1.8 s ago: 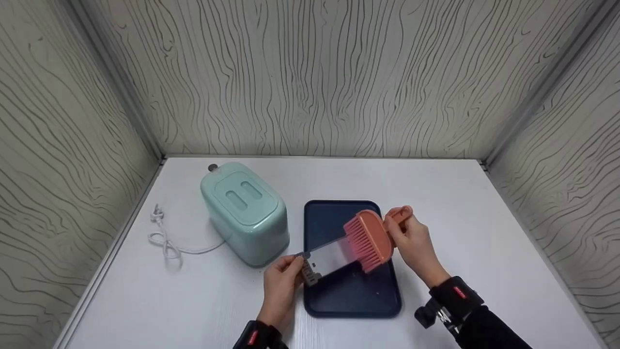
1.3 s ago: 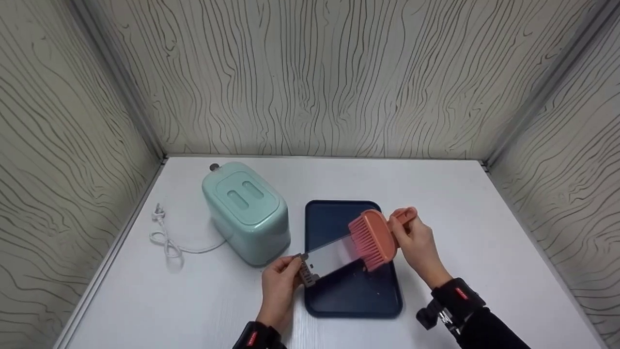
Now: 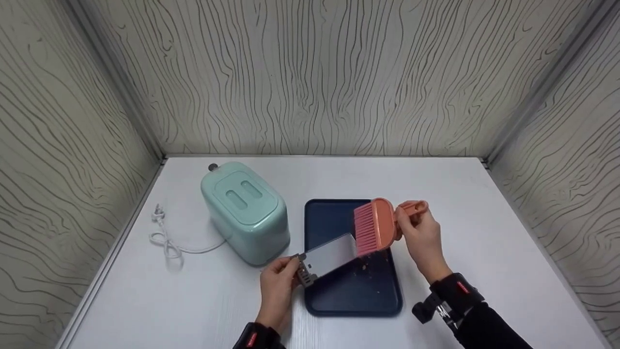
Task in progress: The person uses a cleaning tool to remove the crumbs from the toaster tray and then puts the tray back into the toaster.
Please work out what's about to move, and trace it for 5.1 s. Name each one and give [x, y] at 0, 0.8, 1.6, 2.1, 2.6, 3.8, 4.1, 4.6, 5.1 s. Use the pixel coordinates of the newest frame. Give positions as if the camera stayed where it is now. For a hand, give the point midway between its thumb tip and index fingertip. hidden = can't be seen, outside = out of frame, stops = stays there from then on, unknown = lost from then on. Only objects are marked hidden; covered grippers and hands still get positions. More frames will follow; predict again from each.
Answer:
orange hand brush with pink bristles: [384, 223] [372, 222] [371, 232] [377, 237] [379, 240] [379, 210] [364, 209] [340, 218] [331, 226]
right hand: [404, 217] [392, 223] [396, 227] [401, 229] [403, 230] [401, 207] [387, 206] [363, 213] [354, 220]

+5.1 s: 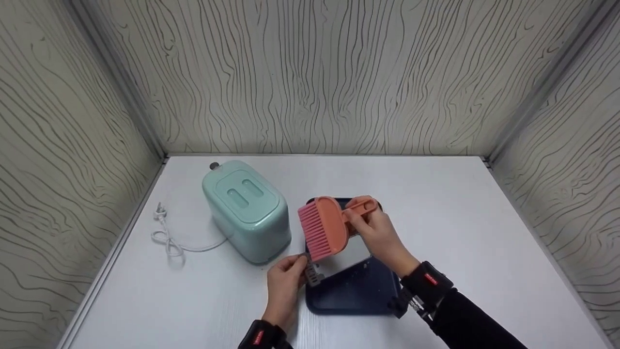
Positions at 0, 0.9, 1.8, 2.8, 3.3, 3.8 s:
orange hand brush with pink bristles: [332, 224] [348, 224] [368, 220] [382, 216] [385, 207] [357, 217]
right hand: [355, 218] [367, 219] [387, 217] [400, 213] [404, 208] [380, 213]

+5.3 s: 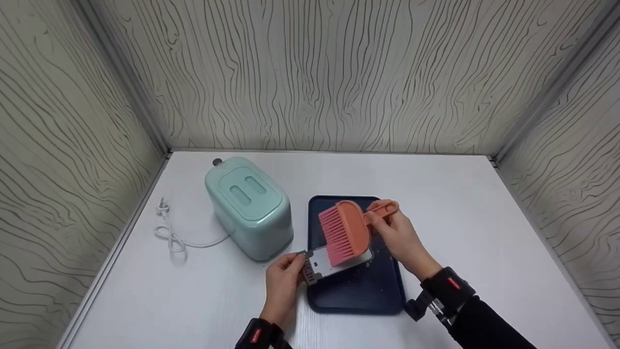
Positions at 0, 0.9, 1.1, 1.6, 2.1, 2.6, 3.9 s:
orange hand brush with pink bristles: [354, 228] [382, 222] [385, 222] [385, 220] [385, 215] [359, 222] [357, 237]
metal toaster crumb tray: [327, 263] [335, 257] [336, 257] [333, 256] [325, 252] [321, 252] [319, 252]
left hand: [313, 262] [312, 262] [312, 261] [309, 260] [302, 258] [305, 254] [312, 252]
right hand: [376, 220] [402, 217] [405, 217] [405, 216] [404, 212] [385, 216] [380, 229]

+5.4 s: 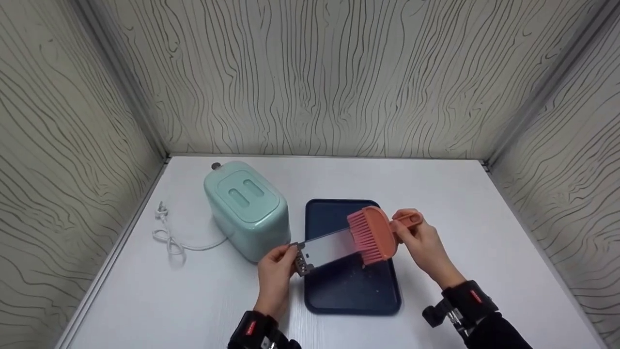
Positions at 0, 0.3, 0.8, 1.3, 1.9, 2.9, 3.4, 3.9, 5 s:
orange hand brush with pink bristles: [381, 233] [382, 230] [388, 224] [380, 218] [372, 224] [377, 240] [385, 239] [391, 226] [360, 209]
right hand: [400, 229] [403, 228] [411, 221] [403, 222] [394, 227] [405, 238] [411, 237] [417, 226] [386, 206]

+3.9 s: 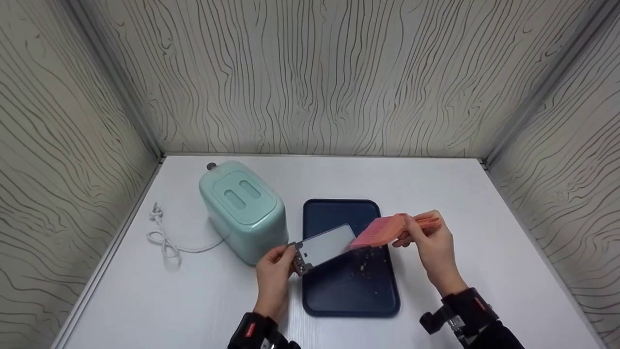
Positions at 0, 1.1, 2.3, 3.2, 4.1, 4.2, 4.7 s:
orange hand brush with pink bristles: [390, 227] [358, 210] [336, 221] [364, 213] [379, 211] [380, 211] [379, 205]
metal toaster crumb tray: [325, 247] [331, 255] [333, 257] [330, 254] stops
right hand: [417, 227] [385, 208] [359, 217] [384, 213] [398, 212] [398, 212] [401, 208]

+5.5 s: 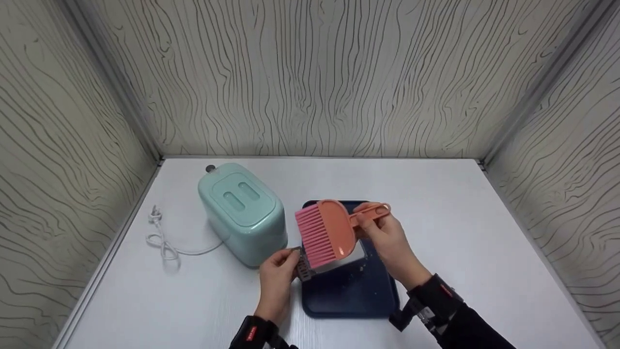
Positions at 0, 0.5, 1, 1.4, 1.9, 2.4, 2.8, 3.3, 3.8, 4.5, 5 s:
orange hand brush with pink bristles: [338, 228] [335, 232] [346, 228] [362, 223] [377, 221] [381, 220] [383, 215] [355, 229] [337, 243] [359, 239] [378, 234]
metal toaster crumb tray: [335, 264] [340, 263] [320, 260] [327, 255] [326, 254] [325, 254] [326, 253] [318, 257] [303, 266] [319, 256] [324, 252]
right hand: [365, 221] [359, 225] [370, 222] [384, 218] [397, 218] [400, 217] [404, 214] [381, 224] [363, 236] [380, 232] [398, 228]

